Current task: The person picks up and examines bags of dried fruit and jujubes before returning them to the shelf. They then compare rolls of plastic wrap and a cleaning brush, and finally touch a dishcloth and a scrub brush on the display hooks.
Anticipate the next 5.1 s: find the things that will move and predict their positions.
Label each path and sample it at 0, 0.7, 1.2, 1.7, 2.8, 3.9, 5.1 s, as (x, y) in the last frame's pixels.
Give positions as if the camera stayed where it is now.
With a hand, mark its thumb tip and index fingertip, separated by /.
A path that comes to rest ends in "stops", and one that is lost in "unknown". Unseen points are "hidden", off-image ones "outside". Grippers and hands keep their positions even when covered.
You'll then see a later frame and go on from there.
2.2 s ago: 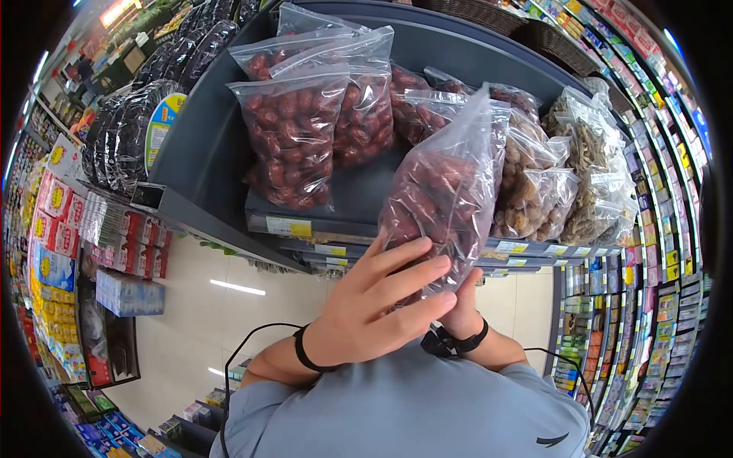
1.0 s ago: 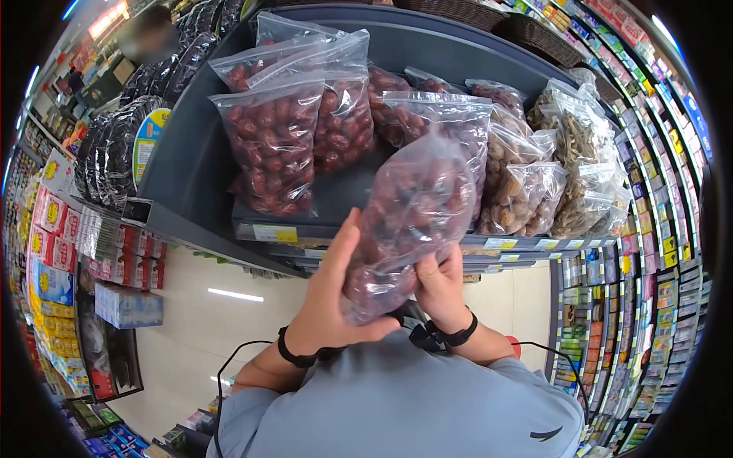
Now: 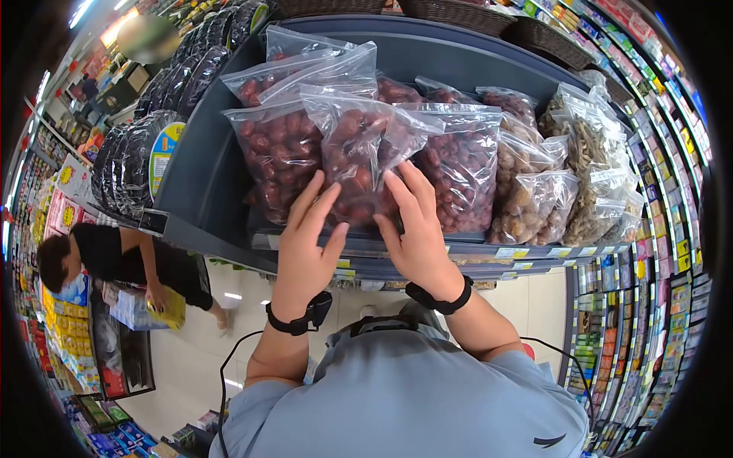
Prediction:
clear bag of red jujubes: (278, 158) (279, 156) (276, 163) (261, 184) (287, 233) (286, 237) (269, 157)
left hand: (347, 228)/(337, 186) (310, 197)/(243, 155) (287, 194)/(237, 170) (261, 217)/(216, 210) (239, 263)/(282, 222) (232, 272)/(283, 228) (285, 180)/(229, 156)
right hand: (381, 223)/(387, 178) (358, 253)/(347, 209) unknown

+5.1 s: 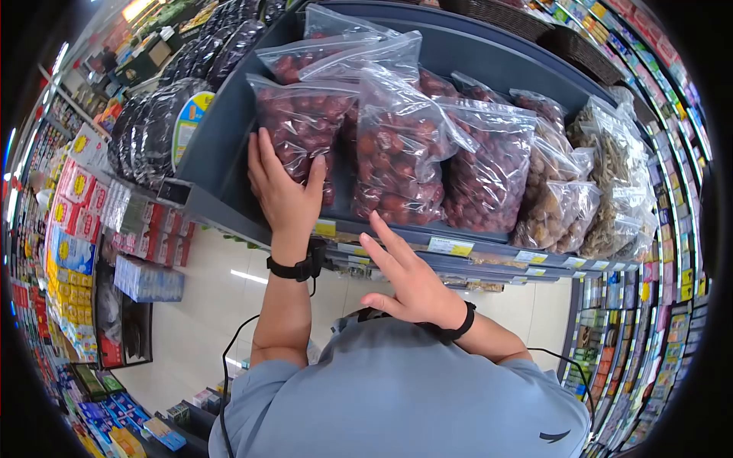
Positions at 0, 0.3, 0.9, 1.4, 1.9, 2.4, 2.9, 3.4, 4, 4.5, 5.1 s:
clear bag of small dark jujubes: (487, 167) (487, 167) (484, 155) (487, 159) (481, 154) (484, 163) (503, 175) (525, 198) (562, 309) (559, 271) (565, 283)
left hand: (319, 160)/(263, 130) (347, 195)/(308, 157) (399, 206)/(384, 173) (390, 203)/(374, 175) (388, 203)/(375, 177) (386, 203)/(374, 178) (480, 265)/(470, 207) (501, 249)/(483, 177) (504, 361)/(538, 339) (465, 403)/(534, 375) (495, 399)/(544, 360)
right hand: (363, 302)/(364, 236) (433, 258)/(438, 240) (465, 197)/(510, 150) (477, 205)/(507, 170) (472, 197)/(505, 153) (482, 208)/(508, 182) (487, 223)/(533, 217) (491, 235)/(546, 227) unknown

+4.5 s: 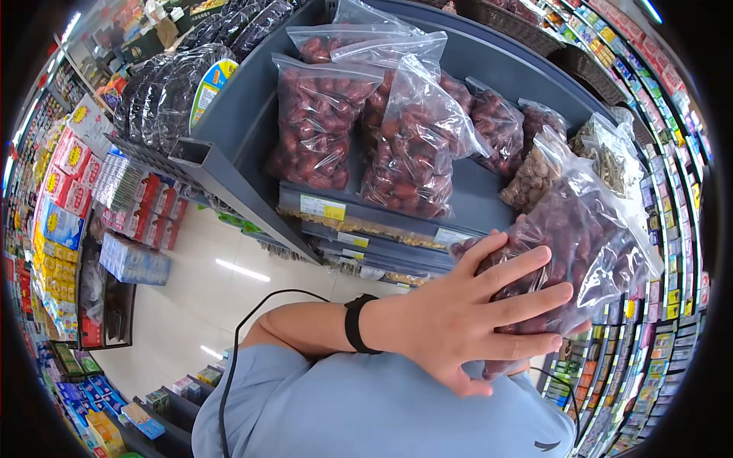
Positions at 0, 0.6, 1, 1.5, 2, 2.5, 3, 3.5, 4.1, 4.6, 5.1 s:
clear bag of small dark jujubes: (567, 258) (573, 266) (552, 241) (518, 270) (482, 274) (495, 276) (490, 284) (489, 172) (497, 155) (497, 157) (497, 151)
left hand: (479, 386)/(555, 347) (512, 378)/(564, 330) (561, 356)/(580, 339) (530, 356)/(548, 326) (493, 325)/(481, 278) (493, 332)/(483, 272) (498, 289)/(484, 243) (521, 215)/(494, 179) (519, 211)/(496, 162) (508, 228)/(495, 174) (516, 209)/(480, 142)

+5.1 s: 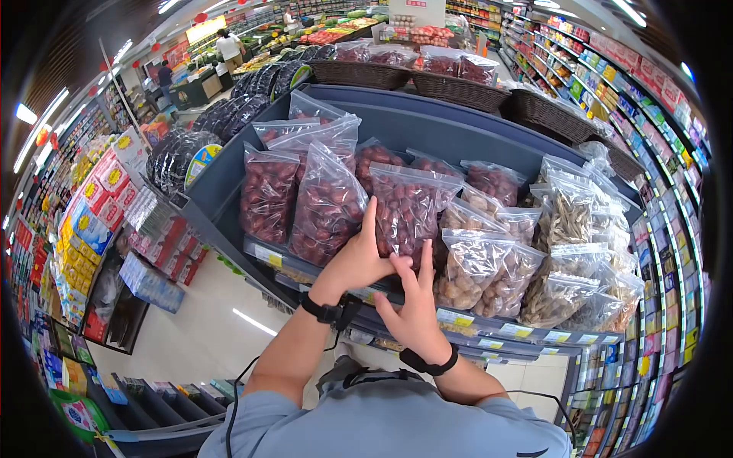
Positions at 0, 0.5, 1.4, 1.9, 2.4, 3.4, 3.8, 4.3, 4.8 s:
left hand: (405, 263)/(374, 205) (415, 243)/(374, 188) (383, 344)/(406, 315) outside (465, 439)/(479, 425) (544, 411)/(541, 409) (557, 427)/(555, 424) (555, 402)/(553, 400) (592, 411)/(590, 409)
right hand: (376, 297)/(393, 257) (367, 302)/(383, 265) (348, 321)/(362, 303) (424, 415)/(438, 400) (483, 457)/(493, 451) outside outside outside outside

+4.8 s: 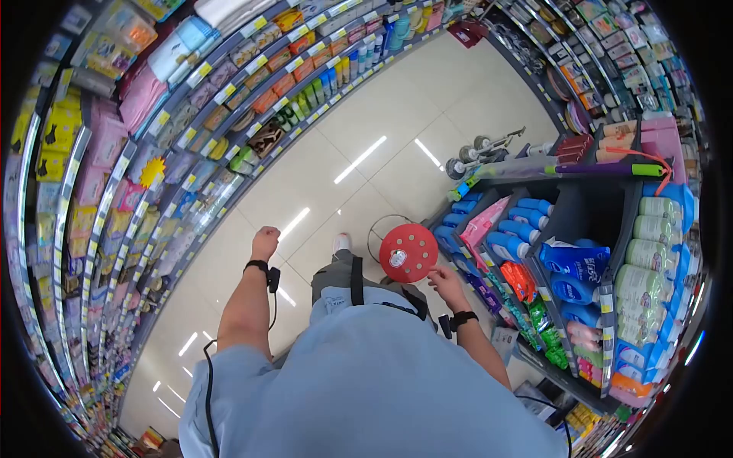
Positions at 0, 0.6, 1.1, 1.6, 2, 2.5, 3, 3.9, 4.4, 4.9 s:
left hand: (280, 232)/(279, 232) (326, 223)/(324, 220) (283, 248)/(281, 247) (284, 268)/(284, 268) (289, 253)/(289, 251) (303, 250)/(301, 250) (324, 249)/(322, 247) (347, 236)/(342, 232) (277, 252)/(272, 253) (284, 237)/(282, 239)
right hand: (432, 275)/(431, 272) (425, 325)/(423, 324) (433, 266)/(431, 264) (412, 278)/(411, 275) (420, 281)/(419, 278) (426, 294)/(426, 292) (442, 299)/(440, 298) (432, 265)/(434, 260) (417, 226)/(418, 215) (404, 226)/(408, 224)

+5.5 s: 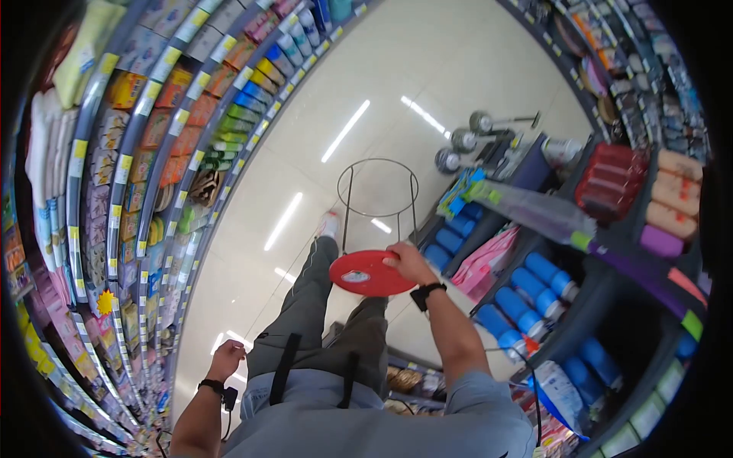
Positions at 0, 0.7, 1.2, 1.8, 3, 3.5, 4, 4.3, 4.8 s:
red stool with metal legs: (373, 273) (424, 216) (550, 21) outside outside outside outside outside outside
left hand: (241, 350)/(242, 348) (361, 214)/(365, 157) outside unknown
right hand: (386, 262)/(388, 253) (555, 209)/(552, 186) (615, 3)/(616, 17) outside outside/(556, 5) outside outside outside (500, 3)/(498, 4)

